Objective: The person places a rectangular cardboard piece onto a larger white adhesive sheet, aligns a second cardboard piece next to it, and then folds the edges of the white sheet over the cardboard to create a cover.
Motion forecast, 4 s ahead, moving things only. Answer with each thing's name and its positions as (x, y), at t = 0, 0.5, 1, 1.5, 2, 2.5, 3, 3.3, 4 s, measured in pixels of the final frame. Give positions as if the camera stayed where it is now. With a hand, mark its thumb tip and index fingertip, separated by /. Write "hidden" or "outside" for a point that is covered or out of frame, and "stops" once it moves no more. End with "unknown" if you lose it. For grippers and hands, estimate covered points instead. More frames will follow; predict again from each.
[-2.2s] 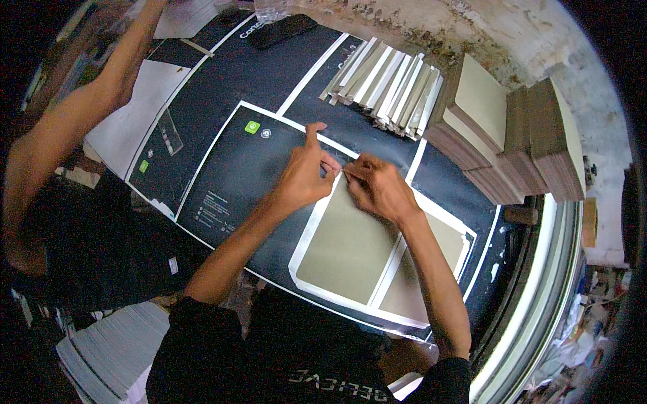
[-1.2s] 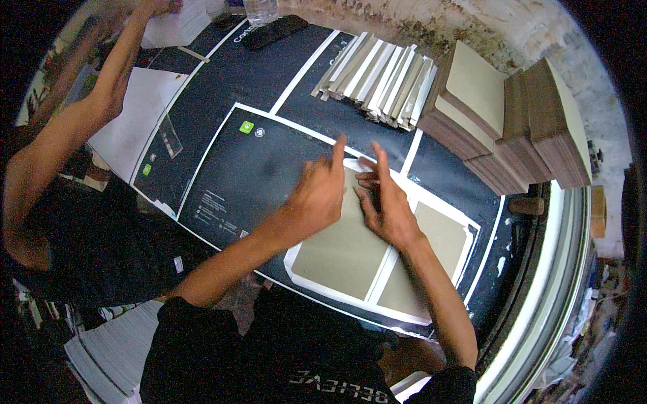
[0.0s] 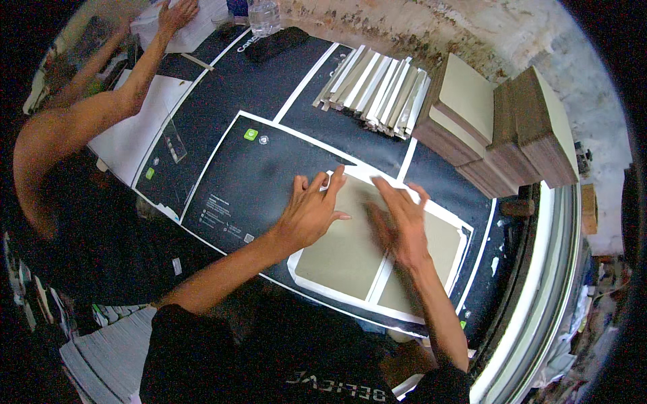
assembled white cover with cardboard panels: (380, 245) (376, 248) (246, 196) (129, 156) stops
left hand: (345, 213)/(342, 174) (419, 261)/(420, 219) (269, 195)/(276, 161) (281, 95)/(263, 80) (267, 68)/(254, 39) (273, 64)/(251, 39) (266, 62)/(247, 40) stops
right hand: (375, 212)/(377, 178) (473, 257)/(478, 254) (460, 266)/(472, 255) (446, 270)/(460, 255) (446, 276)/(461, 261) (444, 275)/(460, 259) stops

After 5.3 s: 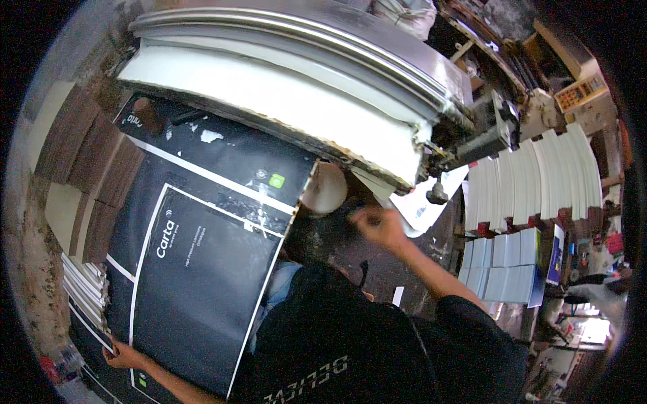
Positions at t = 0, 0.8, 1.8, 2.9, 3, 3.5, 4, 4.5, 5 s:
white printed cover sheet: hidden (476, 158) (313, 17) (315, 4) (320, 11) (323, 11) (271, 41) (91, 266) (196, 284)
left hand: (107, 333)/(102, 347) (84, 304)/(80, 300) (241, 13)/(247, 37) (283, 65)/(278, 38) (284, 65)/(281, 38) (287, 61)/(293, 44) (219, 105)/(203, 77) unknown
right hand: (358, 221)/(358, 216) (498, 161)/(500, 156) (313, 13)/(303, 8) unknown

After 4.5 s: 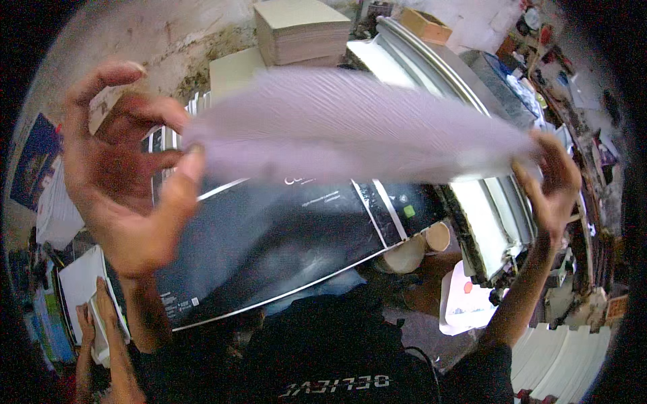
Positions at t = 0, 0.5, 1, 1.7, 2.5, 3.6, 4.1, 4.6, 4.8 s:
white printed cover sheet: (354, 129) (284, 227) (297, 222) (297, 224) (293, 224) (284, 230) (288, 224) stops
left hand: (217, 154)/(163, 67) (202, 221)/(195, 199) (309, 259)/(314, 221) (308, 259)/(315, 220) (310, 261)/(331, 225) (228, 265)/(234, 226) (232, 275)/(233, 228) (236, 271)/(233, 228) (244, 259)/(241, 221)
right hand: (514, 168)/(520, 136) (317, 156)/(309, 136) (472, 228)/(487, 180) (474, 234)/(491, 188) (383, 260)/(382, 218) (302, 322)/(290, 304) (279, 328)/(267, 309) (257, 142)/(240, 98) (256, 98)/(242, 63)

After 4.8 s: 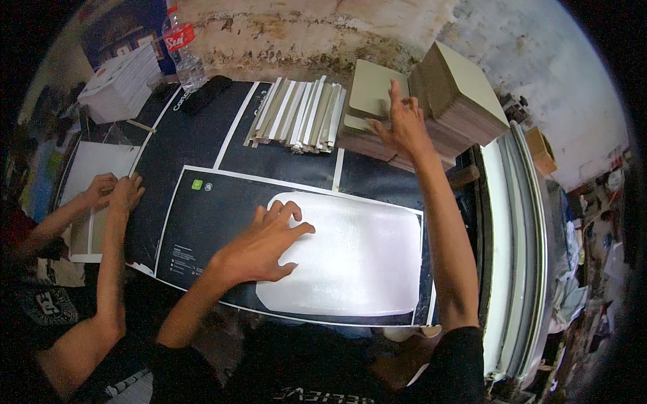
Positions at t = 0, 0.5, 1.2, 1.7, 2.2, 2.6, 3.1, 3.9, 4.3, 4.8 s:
rectangular grey cardboard piece: (378, 91) (371, 121) (305, 248) (305, 251) stops
rectangular grey cardboard piece: hidden hidden (370, 155) (370, 155) (370, 155) (370, 155) (370, 155) (370, 155) (373, 147) (373, 192)
left hand: (290, 266)/(309, 231) (316, 195)/(310, 145) (297, 273)/(265, 231) (299, 291)/(268, 232) (300, 293)/(269, 233) (298, 288)/(269, 231) (335, 252)/(338, 221) (334, 253)/(338, 221) (335, 253)/(338, 221) (382, 250)/(376, 237)
right hand: (381, 124)/(391, 84) (404, 169)/(391, 143) (335, 276)/(342, 273) (333, 276)/(342, 268) (333, 278)/(343, 270) (333, 277)/(345, 267) (336, 279)/(343, 267) (337, 278)/(343, 264) (408, 173)/(414, 168) (395, 267)/(407, 249)

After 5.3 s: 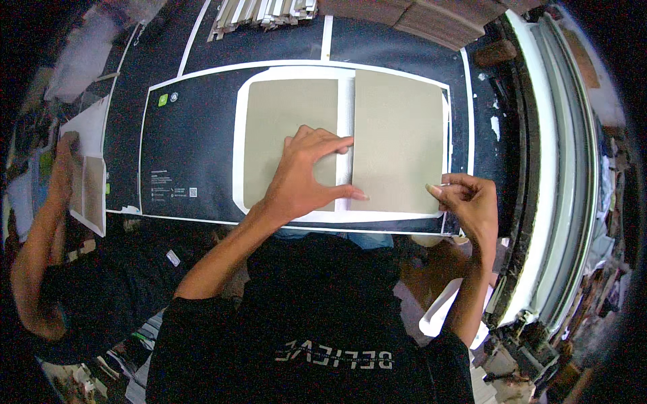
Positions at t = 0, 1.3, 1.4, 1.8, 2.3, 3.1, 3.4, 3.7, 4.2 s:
narrow cardboard spine strip: hidden hidden hidden hidden hidden hidden outside outside (394, 125)
left hand: (356, 191)/(352, 140) (355, 206)/(363, 106) stops
right hand: (433, 188)/(441, 185) (431, 194)/(441, 191) (431, 194)/(441, 191) (423, 185)/(446, 154) (394, 197)/(419, 119) (399, 200)/(420, 123) (395, 201)/(416, 122) (386, 188)/(394, 145) (367, 184)/(362, 177)

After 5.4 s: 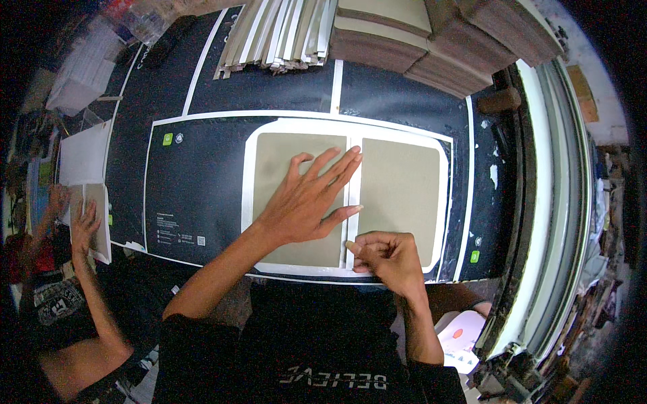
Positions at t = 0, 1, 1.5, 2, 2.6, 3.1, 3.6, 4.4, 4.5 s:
right hand: (352, 244)/(351, 246) (355, 246)/(367, 240) (358, 247)/(370, 244) (345, 250)/(367, 248) (345, 248)/(371, 244) (342, 253)/(368, 241) (442, 161)/(445, 147) (438, 159)/(441, 149) (438, 161)/(440, 151)

